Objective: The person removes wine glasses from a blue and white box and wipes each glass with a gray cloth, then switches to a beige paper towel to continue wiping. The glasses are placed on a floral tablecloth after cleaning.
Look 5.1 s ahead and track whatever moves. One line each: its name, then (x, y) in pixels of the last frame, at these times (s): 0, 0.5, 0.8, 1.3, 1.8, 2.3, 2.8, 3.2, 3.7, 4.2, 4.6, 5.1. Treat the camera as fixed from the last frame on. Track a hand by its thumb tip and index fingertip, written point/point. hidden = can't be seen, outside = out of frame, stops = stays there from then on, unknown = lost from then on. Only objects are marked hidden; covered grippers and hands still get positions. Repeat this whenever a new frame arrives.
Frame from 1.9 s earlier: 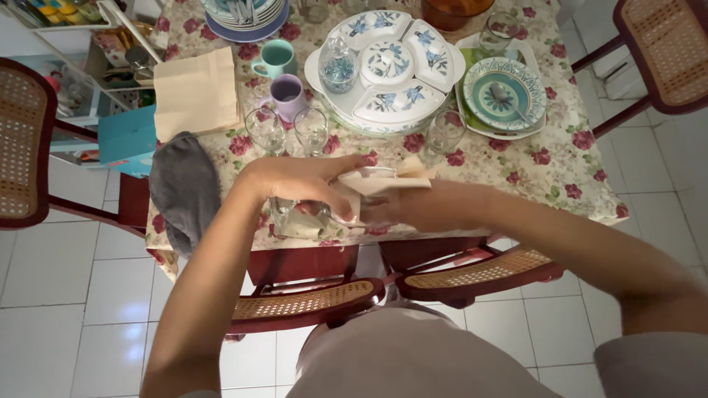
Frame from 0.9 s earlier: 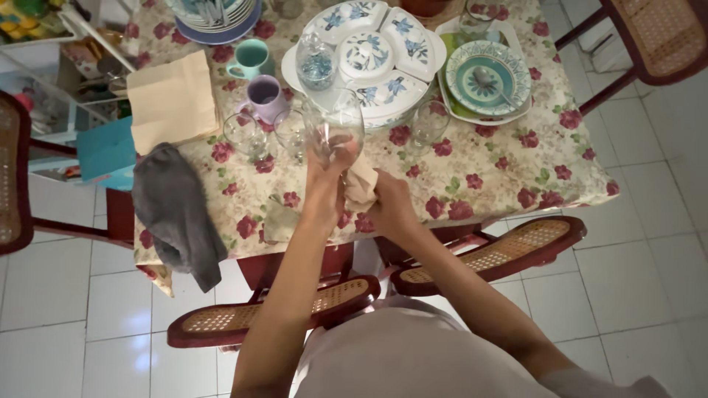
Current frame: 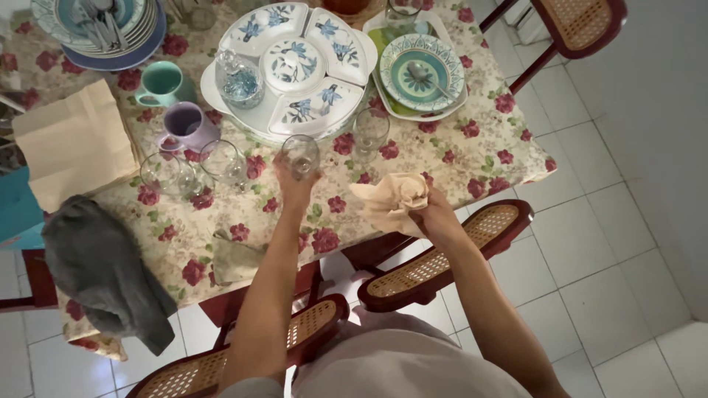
clear wine glass: (225, 165) (225, 165) (225, 165) (225, 165) (225, 165) (226, 164) (231, 201) (178, 290) (187, 365) (201, 359) (215, 363) outside
beige paper towel: (393, 201) (359, 207) (302, 220) (255, 237) (324, 221) (318, 193) (331, 168) (263, 198) (274, 209) (243, 198) (232, 203) (201, 218)
left hand: (321, 175)/(288, 150) (312, 213)/(314, 206) (263, 233)/(267, 222) (204, 242)/(204, 227) (298, 250)/(301, 253) (263, 168)/(221, 159) (279, 219)/(245, 176) (267, 255)/(204, 214) (289, 288)/(226, 240) (298, 296)/(231, 237) (302, 299)/(249, 249) (260, 309)/(185, 265)
right hand: (407, 196)/(400, 187) (388, 196)/(378, 186) (359, 205)/(334, 192) (321, 234)/(318, 208) (343, 226)/(339, 211) (330, 177)/(327, 173) (333, 157)/(346, 143) (290, 227)/(282, 199) (277, 233)/(284, 240) (250, 237)/(274, 241) (248, 222)/(270, 236) (227, 240)/(232, 237)

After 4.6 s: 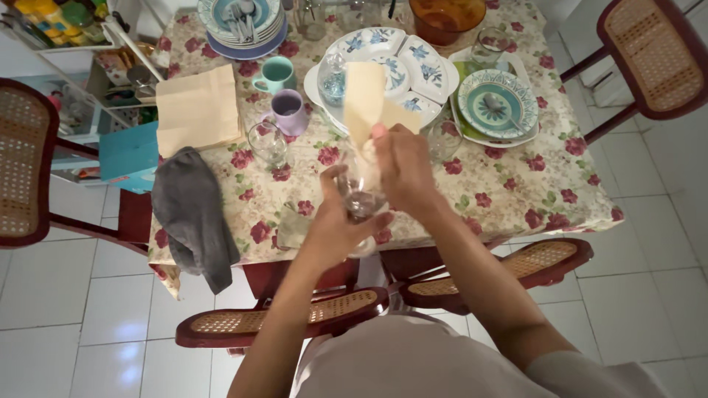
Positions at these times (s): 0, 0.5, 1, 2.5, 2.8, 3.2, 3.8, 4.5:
clear wine glass: (361, 192) (346, 189) (349, 208) (352, 200) (341, 194) (320, 179) (302, 134) (326, 135)
beige paper towel: (370, 113) (353, 111) (372, 123) (370, 186) (357, 183) (364, 121) (329, 193) (426, 189)
left hand: (390, 219)/(354, 171) (366, 205)/(312, 163) (345, 218)/(340, 156) (350, 236)/(356, 145) (339, 231)/(346, 148) (334, 199)/(315, 128) (316, 142)/(282, 132) (344, 152)/(310, 136)
right hand: (383, 125)/(383, 154) (374, 124)/(361, 141) (445, 81)/(409, 94) (380, 178)/(359, 172) (373, 196)/(342, 178) (395, 138)/(372, 138) (331, 203)/(331, 182) (454, 188)/(450, 196)

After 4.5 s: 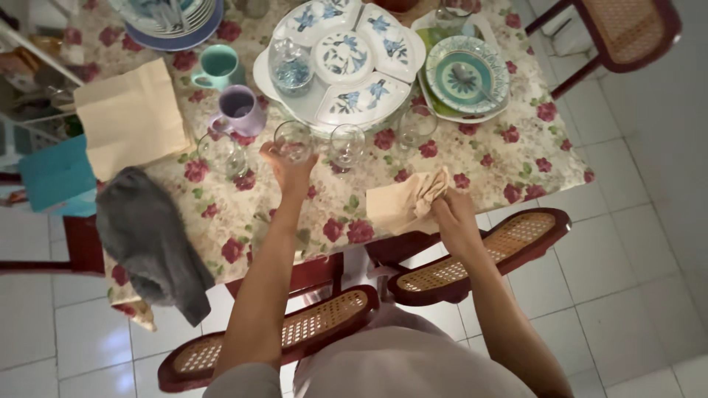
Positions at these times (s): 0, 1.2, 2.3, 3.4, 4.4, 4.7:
clear wine glass: (293, 144) (281, 165) stops
clear wine glass: (222, 156) (222, 156) (244, 243) (214, 325) (172, 309) (166, 310)
beige paper towel: (409, 201) (313, 228) (259, 224) (173, 290) (111, 275) (132, 275)
left hand: (316, 155)/(276, 141) (253, 198)/(246, 194) (274, 261)/(214, 225) (228, 352)/(197, 268) (170, 340)/(194, 285) (183, 342)/(157, 267)
right hand: (439, 199)/(434, 206) (318, 199)/(314, 192) (308, 249)/(297, 237) (203, 261)/(211, 281) (117, 253)/(150, 275) (141, 263)/(173, 276)

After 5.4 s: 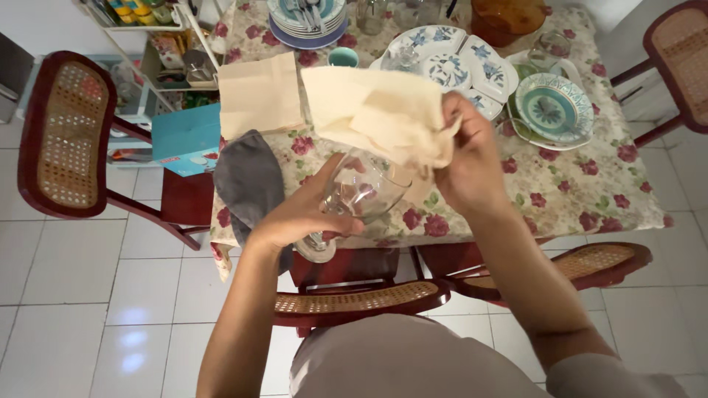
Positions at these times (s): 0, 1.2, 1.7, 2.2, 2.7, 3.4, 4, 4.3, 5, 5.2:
clear wine glass: (356, 196) (359, 199) (332, 174) (338, 120) (351, 130) (341, 143) stops
beige paper towel: (378, 116) (370, 196) (395, 151) (370, 174) (446, 204) (448, 208) (381, 206) (325, 233) (250, 262) (195, 276)
left hand: (360, 227)/(360, 165) (343, 231)/(367, 155) (345, 212)/(353, 144) (365, 141)/(321, 117) (369, 152)/(340, 124) (357, 165)/(328, 139) (349, 206)/(347, 192) (287, 222)/(284, 212) (240, 251)/(237, 247) (183, 245)/(189, 248)
right hand: (424, 138)/(437, 137) (382, 185)/(359, 177) (420, 151)/(406, 147) (359, 189)/(364, 162) (461, 203)/(456, 198) (471, 202)/(460, 199) (442, 172)/(416, 171) (368, 212)/(353, 197) (230, 231)/(225, 224) (246, 190)/(249, 188)

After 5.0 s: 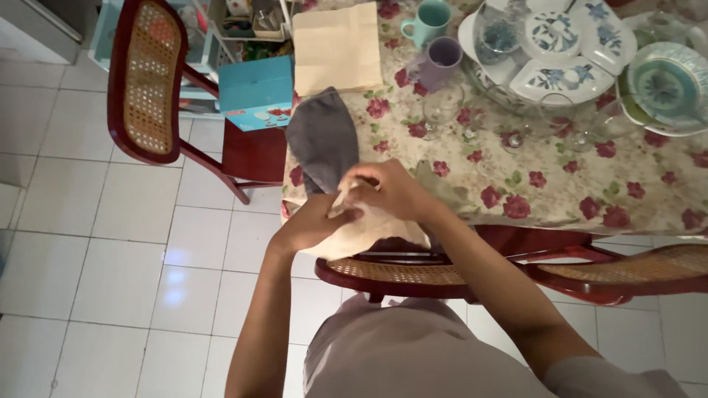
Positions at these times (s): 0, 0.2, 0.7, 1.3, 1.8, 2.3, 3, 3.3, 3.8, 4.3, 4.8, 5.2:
beige paper towel: (365, 229) (309, 234) (278, 225) (415, 218) (458, 221) (399, 233) (246, 168) (238, 131) (249, 65) (254, 5) outside (347, 58)
stack of beige paper towels: (337, 49) (337, 49) (337, 49) (337, 49) (337, 49) (337, 49) (337, 49) (337, 49) (337, 49) (353, 47) (349, 29) (340, 72)
gray cloth: (324, 140) (324, 140) (336, 157) (596, 251) (587, 227) (568, 212) stops
left hand: (358, 216)/(348, 210) (302, 201)/(303, 204) (261, 204)/(266, 209) (403, 181)/(405, 176) (441, 189)/(436, 185) (350, 208)/(355, 220) (160, 118)/(164, 113) (234, 110)/(249, 104) (238, 26)/(249, 38) outside/(253, 5) outside/(291, 1) (349, 29)/(352, 44)
right hand: (353, 195)/(346, 187) (353, 151)/(353, 148) (348, 151)/(344, 151) (642, 228)/(633, 209) (583, 189)/(579, 177) (433, 192)/(422, 180) (279, 121)/(286, 134) (254, 95)/(264, 103) (364, 77)/(365, 87) (362, 88)/(380, 100) (381, 61)/(388, 65) (404, 123)/(411, 124)

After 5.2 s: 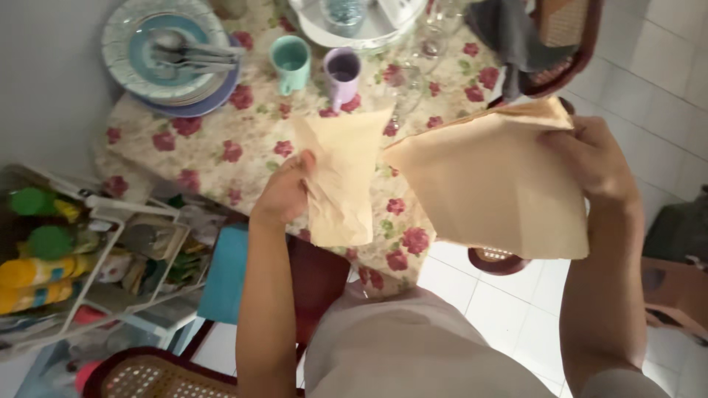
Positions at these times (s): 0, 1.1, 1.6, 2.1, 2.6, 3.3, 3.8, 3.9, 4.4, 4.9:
stack of beige paper towels: (498, 182) (381, 201) (389, 195) (407, 178) (355, 166) (292, 149) (298, 157) stops
small olive-green rag: (457, 129) (457, 129) (457, 129) (476, 125) (478, 66) (413, 208) (440, 131) (409, 156) (450, 150) (508, 193)
left hand: (311, 160)/(322, 163) (328, 196)/(314, 184) (346, 187)/(334, 176) (367, 180)/(349, 167) (315, 180)/(290, 172) (289, 195)/(249, 192) (352, 225)/(327, 202) (352, 225)/(327, 203) (358, 230)/(326, 215) (449, 174)/(432, 166)
right hand: (546, 139)/(529, 133) (411, 168)/(416, 168) (409, 173)/(428, 157) (469, 130)/(494, 111) (483, 71)/(487, 50) (440, 217)/(417, 216) (443, 144)/(438, 133) (414, 173)/(409, 170) (457, 159)/(451, 147) (506, 189)/(483, 189)

